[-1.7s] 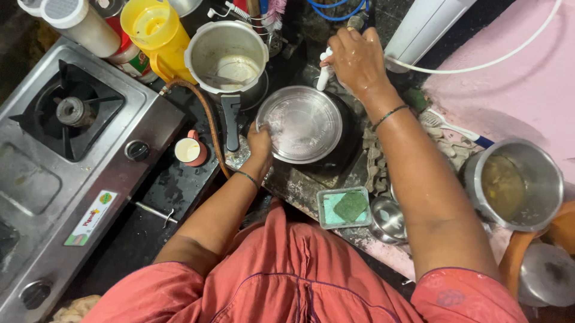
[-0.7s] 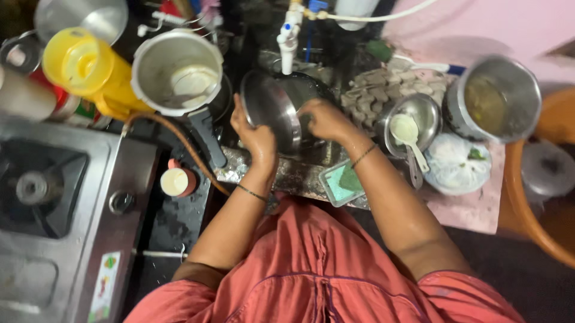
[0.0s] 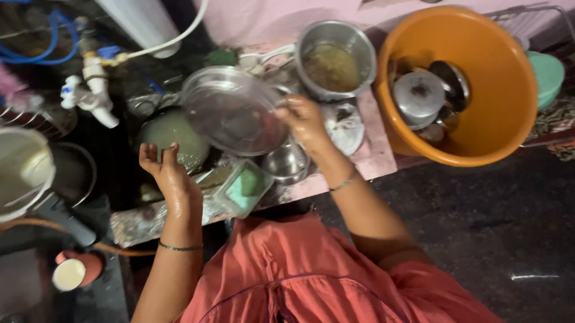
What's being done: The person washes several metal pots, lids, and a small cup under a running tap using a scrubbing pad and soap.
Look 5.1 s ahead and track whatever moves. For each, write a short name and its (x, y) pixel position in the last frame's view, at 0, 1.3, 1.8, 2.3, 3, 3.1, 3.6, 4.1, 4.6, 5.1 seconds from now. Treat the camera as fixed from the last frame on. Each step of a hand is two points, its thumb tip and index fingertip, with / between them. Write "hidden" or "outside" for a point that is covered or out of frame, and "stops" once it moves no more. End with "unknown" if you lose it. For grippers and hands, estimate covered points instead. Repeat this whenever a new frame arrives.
round steel plate: (235, 110) (494, 75) (464, 73) (464, 73) hidden hidden hidden hidden hidden hidden
white plastic tea strainer: (300, 115) (300, 115) (300, 115) (307, 105) (188, 113) (191, 110) (175, 102) (186, 115) (196, 112) (194, 115)
white tap handle: (70, 92) hidden hidden (153, 80) (125, 64) (121, 62) (102, 50) stops
left hand: (171, 146)/(146, 142) (397, 127)/(397, 122) (255, 113)/(254, 109) (152, 85)/(143, 78) (127, 55)/(125, 58) (121, 37)/(127, 49) (144, 109)/(120, 122) (167, 120)/(167, 119) (178, 114)/(177, 108) (174, 118)/(174, 107)
right hand: (277, 111)/(275, 106) (495, 69)/(495, 67) (438, 55)/(428, 57) (309, 116)/(307, 107) (175, 120)/(169, 121) (176, 116)/(170, 114) (173, 97)/(171, 117) (158, 103)/(158, 106) (151, 103)/(153, 109) (150, 103)/(151, 109)

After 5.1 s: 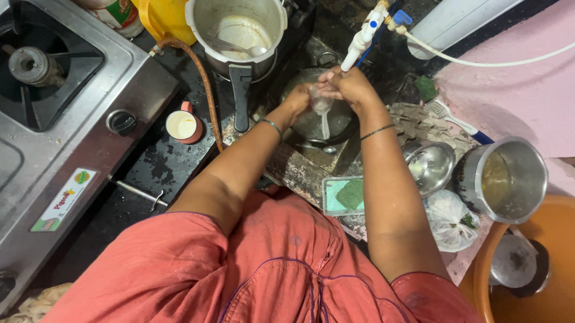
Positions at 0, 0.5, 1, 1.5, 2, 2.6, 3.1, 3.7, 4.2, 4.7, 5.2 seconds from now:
white plastic tea strainer: (321, 101) (325, 89) (316, 84) (310, 100) (306, 85) (323, 97) (330, 119) (340, 109) (328, 108) (303, 99) (395, 141)
steel serving spoon: (417, 168) (417, 168) (417, 168) (417, 168) (417, 168) (417, 168) (417, 168) (417, 168) (417, 168) (417, 168) (452, 194)
white tap handle: (373, 24) (373, 24) (373, 24) (373, 24) (373, 24) (373, 24) (373, 24) (379, 35) (377, 47) (357, 38) (357, 38)
left hand: (319, 94)/(326, 87) (319, 92)/(325, 83) (311, 72)/(305, 63) (299, 81)/(315, 80) (297, 67)/(317, 67) (315, 72)/(321, 83) (330, 91)/(333, 85) (344, 98)/(341, 93) (330, 93)/(335, 88) (278, 76)/(285, 81) (348, 143)/(351, 130)
right hand: (331, 75)/(325, 78) (333, 76)/(330, 74) (322, 77)/(322, 76) (323, 74)/(320, 73) (327, 92)/(323, 92) (338, 77)/(334, 77) (345, 72)/(343, 75) (393, 7)/(386, 15) (367, 49)/(379, 39) (330, 131)/(329, 117) (409, 185)/(410, 176)

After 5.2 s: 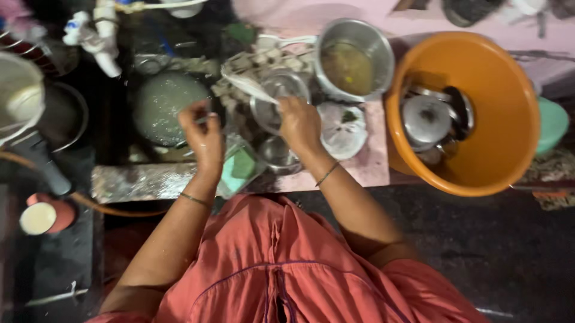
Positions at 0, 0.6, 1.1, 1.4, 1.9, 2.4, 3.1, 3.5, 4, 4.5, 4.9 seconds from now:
white plastic tea strainer: (244, 83) (470, 173) hidden hidden hidden hidden hidden hidden hidden hidden hidden
steel serving spoon: (307, 95) (332, 92) (316, 99) (315, 99) (194, 100) (173, 82) (170, 75) (174, 81) (192, 62) (194, 68) (207, 61)
white tap handle: (75, 29) hidden hidden hidden hidden outside outside stops
left hand: (213, 115)/(203, 103) (337, 117)/(330, 107) (319, 115)/(314, 104) (309, 110)/(302, 103) (206, 112)/(208, 122) (175, 87)/(183, 89) (153, 98)/(154, 97) (163, 102)/(156, 104) (191, 79)/(194, 87) (204, 82)/(199, 86) (183, 85)/(186, 88)
right hand: (290, 110)/(284, 102) (468, 172)/(483, 181) (428, 116)/(432, 116) (326, 81)/(327, 79) (94, 15)/outside (98, 5)/outside (172, 81)/(178, 66) (179, 80)/(185, 67) (183, 41)/(185, 34) (194, 43)/(189, 32) (227, 41)/(221, 25)

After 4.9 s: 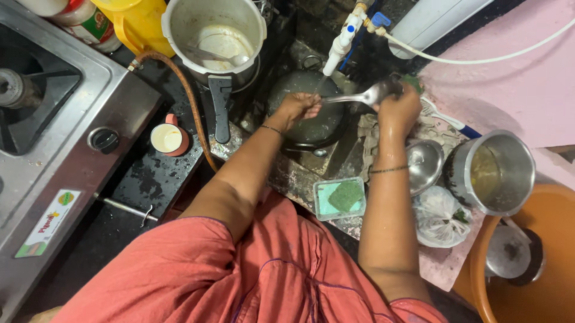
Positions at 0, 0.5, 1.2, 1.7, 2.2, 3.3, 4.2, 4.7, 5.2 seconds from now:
steel serving spoon: (359, 97) (319, 94) (305, 78) (298, 67) hidden (317, 91) (487, 230) outside hidden
left hand: (317, 98)/(316, 101) (326, 95)/(329, 91) (318, 97)/(311, 96) (315, 101)/(317, 95) (322, 111)/(320, 111) (324, 105)/(326, 106) (457, 223)/(477, 209) (477, 284)/(491, 277) (461, 281)/(469, 273)
right hand: (395, 97)/(399, 83) (336, 121)/(341, 114) (324, 105)/(321, 105) (321, 60)/(317, 70) (325, 72)/(320, 75) unknown

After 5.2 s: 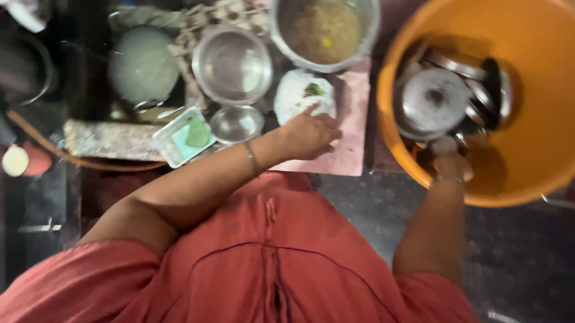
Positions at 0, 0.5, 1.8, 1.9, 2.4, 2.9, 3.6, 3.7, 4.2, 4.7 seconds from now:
copper-bottomed steel bowl: (233, 66) (222, 74) (127, 68) (122, 68) (105, 101) (100, 96) (93, 70) (90, 62) (86, 62) (93, 77)
left hand: (329, 152)/(336, 138) (204, 74)/(197, 56) (80, 40)/(87, 46) (78, 45)/(84, 49) (40, 79)/(35, 72) (29, 81)/(26, 76) (58, 74)/(47, 68) (57, 70)/(46, 67) (52, 66)/(57, 72) (57, 35)/(81, 37)
right hand: (437, 160)/(442, 160) (445, 143)/(451, 147) outside outside (58, 43)/(80, 49) (64, 27)/(88, 38) (41, 30)/(56, 32) (65, 32)/(68, 30) (76, 90)/(85, 87) (58, 46)/(59, 36)

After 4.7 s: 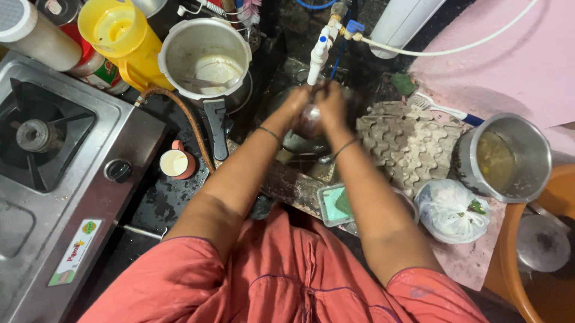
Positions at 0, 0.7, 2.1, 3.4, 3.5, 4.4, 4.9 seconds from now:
copper-bottomed steel bowl: (310, 121) (309, 130) (336, 109) (332, 111) (332, 105) (321, 117) (344, 109)
left hand: (310, 85)/(320, 92) (319, 86)/(324, 95) (311, 89)/(324, 99) (323, 98)/(317, 89) (320, 98)/(301, 91) (309, 97)/(312, 97) (319, 92)/(326, 85)
right hand: (319, 96)/(322, 90) (306, 109)/(312, 104) (326, 103)/(332, 95) (324, 141)/(319, 134) (329, 134)/(328, 125) (322, 144)/(316, 141) (367, 108)/(360, 104)

